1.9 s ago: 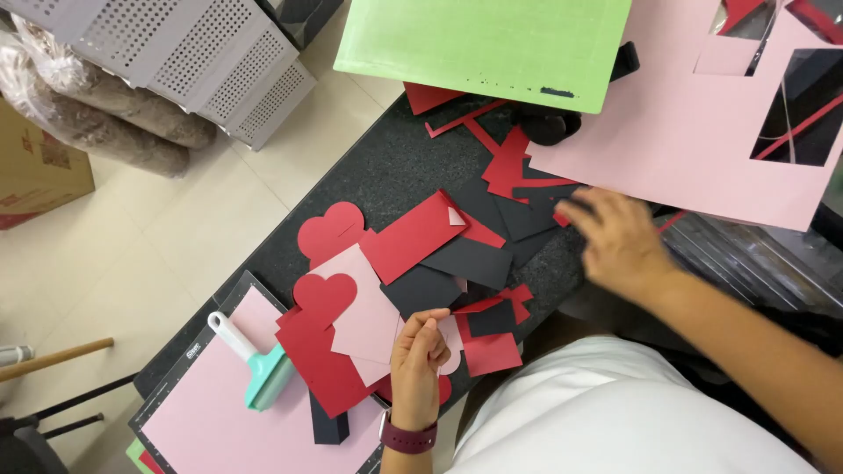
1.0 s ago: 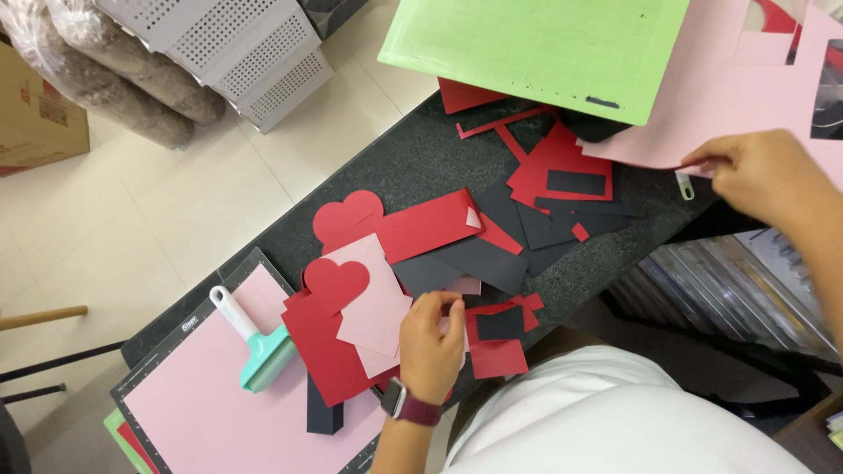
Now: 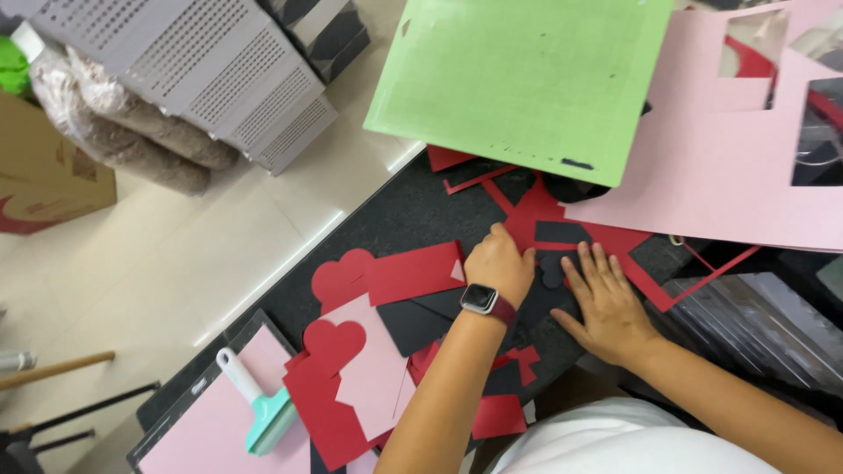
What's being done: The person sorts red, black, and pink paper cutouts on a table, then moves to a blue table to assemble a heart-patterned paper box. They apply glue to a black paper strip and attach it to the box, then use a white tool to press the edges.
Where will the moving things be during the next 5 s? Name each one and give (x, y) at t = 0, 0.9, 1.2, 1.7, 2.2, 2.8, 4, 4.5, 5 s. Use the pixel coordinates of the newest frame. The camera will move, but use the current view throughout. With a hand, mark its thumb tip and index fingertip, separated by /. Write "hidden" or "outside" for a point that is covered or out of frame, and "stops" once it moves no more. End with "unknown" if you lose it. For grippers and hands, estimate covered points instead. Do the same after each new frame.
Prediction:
red square card: hidden (514, 298) (454, 352) (439, 358) (436, 349) (436, 349) (432, 341) (432, 336) (437, 343)
small black paper heart: (551, 270) (532, 334) (478, 383) (465, 390) (452, 378) stops
folded pink paper strip: hidden hidden hidden (475, 346) (475, 346) (475, 346) (475, 346) (475, 346) (503, 315)
long red folded card: (415, 273) (415, 273) (415, 273) (415, 273) (415, 273) (415, 273) (407, 216) stops
red square card: hidden (528, 257) (524, 277) (527, 274) (527, 274) hidden (464, 226) stops
red and black paper offcuts: (551, 226) (563, 218) (552, 213) (549, 215) (555, 229) (567, 187) (525, 228) (528, 234) (528, 234)
left hand: (532, 253)/(503, 241) (499, 301)/(495, 316) (437, 346)/(416, 384) (425, 356)/(416, 394) (409, 375)/(401, 368) (417, 391)/(415, 390) (426, 375)/(418, 361) (441, 369)/(414, 340) (327, 444)/(293, 442)
right hand: (553, 313)/(564, 259) (568, 275)/(554, 238) (554, 281)/(561, 221) (588, 304)/(553, 221) (594, 276)/(550, 257) (614, 210)/(631, 225) (536, 282)/(510, 260) (492, 337)/(486, 336) (560, 297)/(533, 304)

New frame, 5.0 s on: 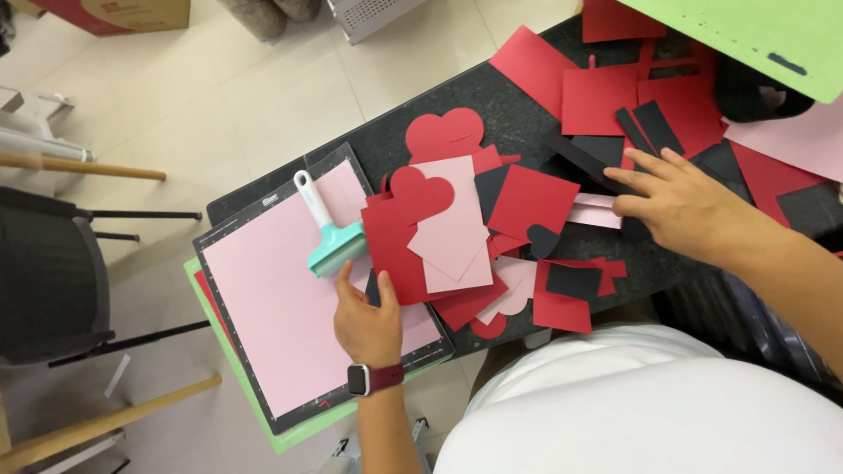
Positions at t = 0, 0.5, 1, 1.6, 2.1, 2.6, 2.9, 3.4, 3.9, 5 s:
folded black paper strip: (373, 287) (373, 287) (373, 287) (381, 297) (416, 316) (435, 308) (414, 328) (299, 398) (106, 465) outside
folded pink paper strip: (595, 211) (587, 221) (589, 212) (624, 197) (609, 218) (487, 296) (460, 300) (307, 393) (233, 374) outside
stack of red and pink cutouts: (428, 237) (435, 243) (466, 234) (458, 230) (458, 230) (458, 230) (458, 230) (458, 230) hidden hidden
left hand: (382, 275)/(348, 266) (404, 286)/(404, 296) (444, 289)/(444, 263) (395, 307)/(376, 309) (424, 315)/(417, 341) (452, 307)/(452, 342) (434, 323)/(440, 365) (329, 382)/(343, 398) (134, 433)/(146, 460) outside
right hand: (657, 215)/(625, 213) (612, 223)/(584, 204) (624, 222)/(606, 223) (665, 170)/(663, 171) (657, 201)/(654, 199) (517, 264)/(507, 249) (486, 269)/(475, 247) (331, 358)/(315, 338) (256, 343)/(263, 345) outside

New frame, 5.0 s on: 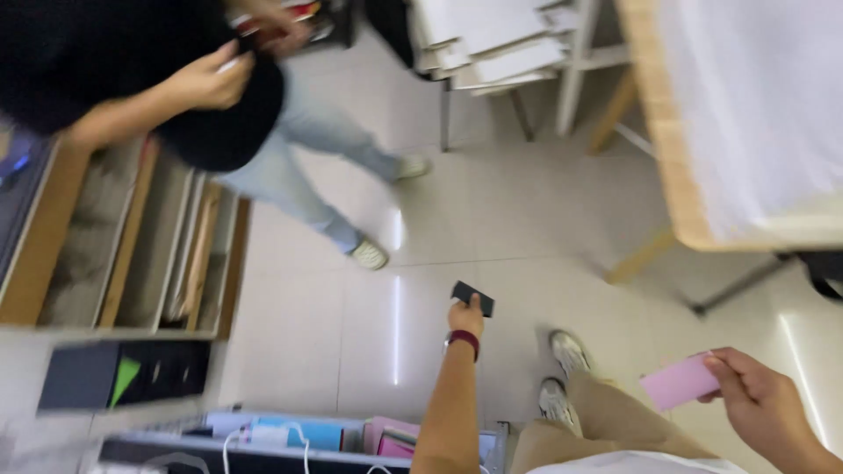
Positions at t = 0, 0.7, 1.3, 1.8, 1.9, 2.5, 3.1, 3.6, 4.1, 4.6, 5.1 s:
folded black paper strip: (473, 299) (373, 390) (232, 333) (110, 236) (101, 212) (157, 192) (305, 217) (466, 210) (635, 394) outside outside
folded pink paper strip: (680, 382) (416, 198) (211, 201) (123, 167) (108, 163) (181, 112) (347, 362) outside outside outside outside
left hand: (476, 291)/(477, 305) (377, 382)/(381, 394) (233, 327)/(243, 340) (116, 235)/(111, 254) (104, 211)/(101, 231) (157, 193)/(143, 207) (305, 218)/(288, 215) (468, 215)/(447, 198) (629, 390)/(619, 359) outside outside
right hand: (713, 363)/(700, 365) (423, 177)/(420, 184) (210, 180)/(215, 188) (121, 151)/(125, 155) (105, 144)/(111, 151) (191, 113)/(185, 126) (328, 382)/(325, 372) outside outside outside outside

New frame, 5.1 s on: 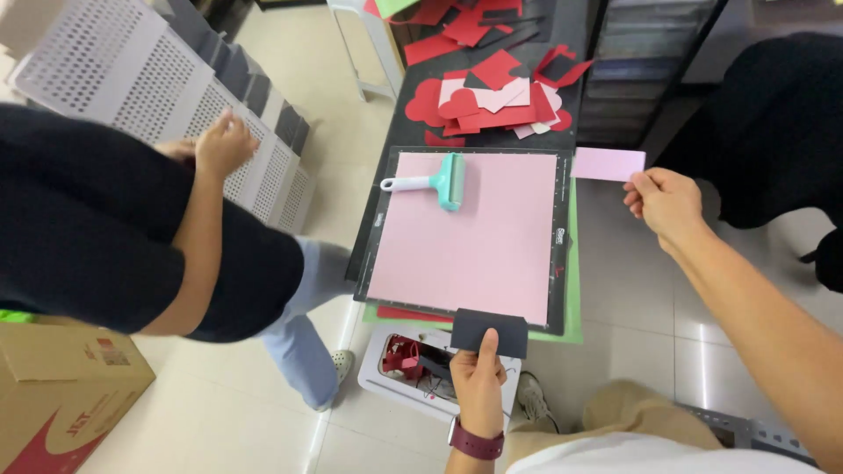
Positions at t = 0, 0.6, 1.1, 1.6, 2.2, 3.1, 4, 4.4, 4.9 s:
folded black paper strip: (490, 333) (470, 255) (474, 268) (488, 258) (478, 229) (501, 209) (499, 183) (496, 204) (496, 206)
folded pink paper strip: (609, 165) (477, 211) (484, 220) (492, 221) (494, 219) (518, 195) (507, 163) (507, 184) (506, 188)
small red paper strip: hidden hidden hidden hidden (421, 164) (439, 149) (513, 157) (510, 189) (511, 190)
stack of red and pink cutouts: (487, 105) (487, 105) (487, 105) (487, 105) (464, 106) (498, 81) (498, 81) (498, 81) (502, 99)
left hand: (492, 335)/(479, 382) (469, 251)/(484, 270) (482, 261)/(490, 270) (499, 252)/(509, 272) (489, 224)/(502, 226) (514, 197)/(519, 200) (515, 168)/(525, 178) (511, 188)/(517, 193) (512, 185)/(511, 197)
right hand: (637, 183)/(626, 198) (495, 189)/(507, 201) (506, 205)/(525, 196) (518, 213)/(538, 199) (484, 165)/(461, 164) (462, 161)/(465, 153) (530, 139)/(541, 139) (504, 71)/(496, 65) (517, 112)/(496, 96)

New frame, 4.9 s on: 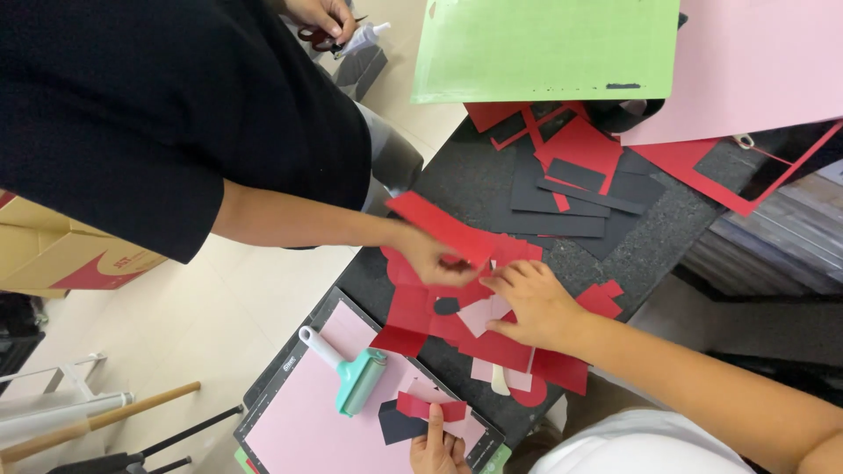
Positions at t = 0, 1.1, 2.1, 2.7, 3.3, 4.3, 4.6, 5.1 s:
folded black paper strip: (400, 423) (403, 410) (392, 445) (377, 465) stops
folded pink paper strip: (432, 396) (440, 386) (432, 416) (411, 433) (410, 432) (400, 434) stops
small red paper strip: (432, 408) (434, 397) (424, 430) (404, 451) stops
folded red box piece with black panel: (595, 309) (568, 337) (613, 269) stops
stack of red and pink cutouts: (468, 316) (470, 308) (470, 308) (458, 290) (462, 280) (462, 209) (462, 202) (497, 189)
left hand: (434, 405)/(433, 408) (436, 397)/(438, 393) (428, 429)/(425, 450) (410, 448)/(410, 463) (412, 449)/(410, 460) (403, 452)/(401, 451) (401, 453)/(400, 447) (407, 453)/(404, 445)
right hand: (488, 327)/(483, 281) (565, 339)/(570, 311) (516, 378)/(498, 313) (485, 324)/(460, 293) (476, 353)/(427, 310) (490, 256)/(496, 260) (497, 246)/(513, 257) (526, 243)/(534, 249)

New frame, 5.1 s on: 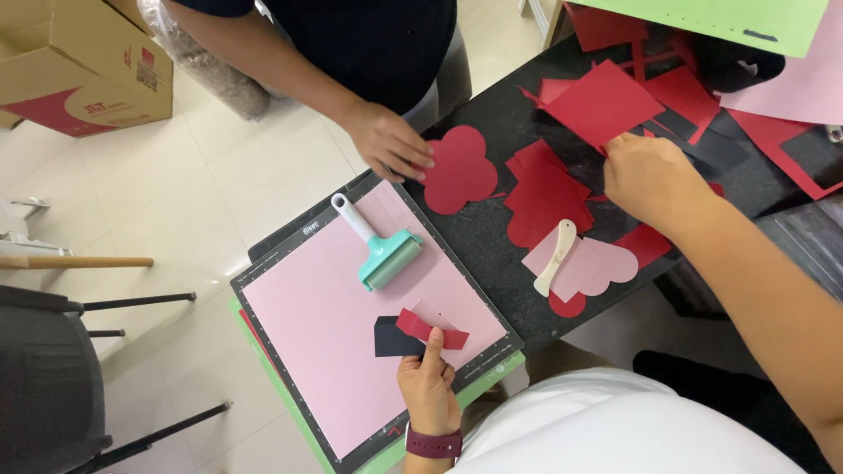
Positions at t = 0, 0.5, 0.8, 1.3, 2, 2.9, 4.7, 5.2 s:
large pink sheet with cut-out windows: (797, 86) (797, 86) (797, 86) (797, 86) (797, 86) (797, 86) (797, 86) outside
folded black paper strip: (396, 338) (303, 373) (232, 416) (266, 421) (278, 364) hidden hidden hidden
folded pink paper strip: (435, 316) (326, 335) (261, 374) (297, 381) (312, 331) (325, 310) hidden hidden
small red paper strip: (432, 330) (330, 349) (255, 385) (292, 392) (306, 340) (350, 323) hidden hidden
stack of red and pink cutouts: (599, 105) (480, 291) (409, 352) (417, 326) stops
red sheet with cut-out frame: (803, 155) (803, 155) (803, 155) (803, 155) (803, 155) (803, 155) (825, 146) outside
white folding tool: (556, 257) (556, 257) (556, 257) (556, 257) (549, 274) (504, 314) stops
pink heart-shaped cutout: (586, 265) (586, 265) (586, 265) (586, 265) (562, 255) (543, 255) stops
left hand: (436, 332)/(431, 327) (336, 349)/(345, 348) (258, 380)/(260, 372) (291, 387)/(305, 392) (307, 338)/(320, 356) (474, 154)/(468, 158) unknown
right hand: (618, 163)/(620, 173) (530, 311)/(479, 294) (436, 397)/(406, 393) (528, 242)/(545, 222) (526, 236)/(537, 184) (555, 196)/(578, 150) (774, 154)/(769, 124) outside

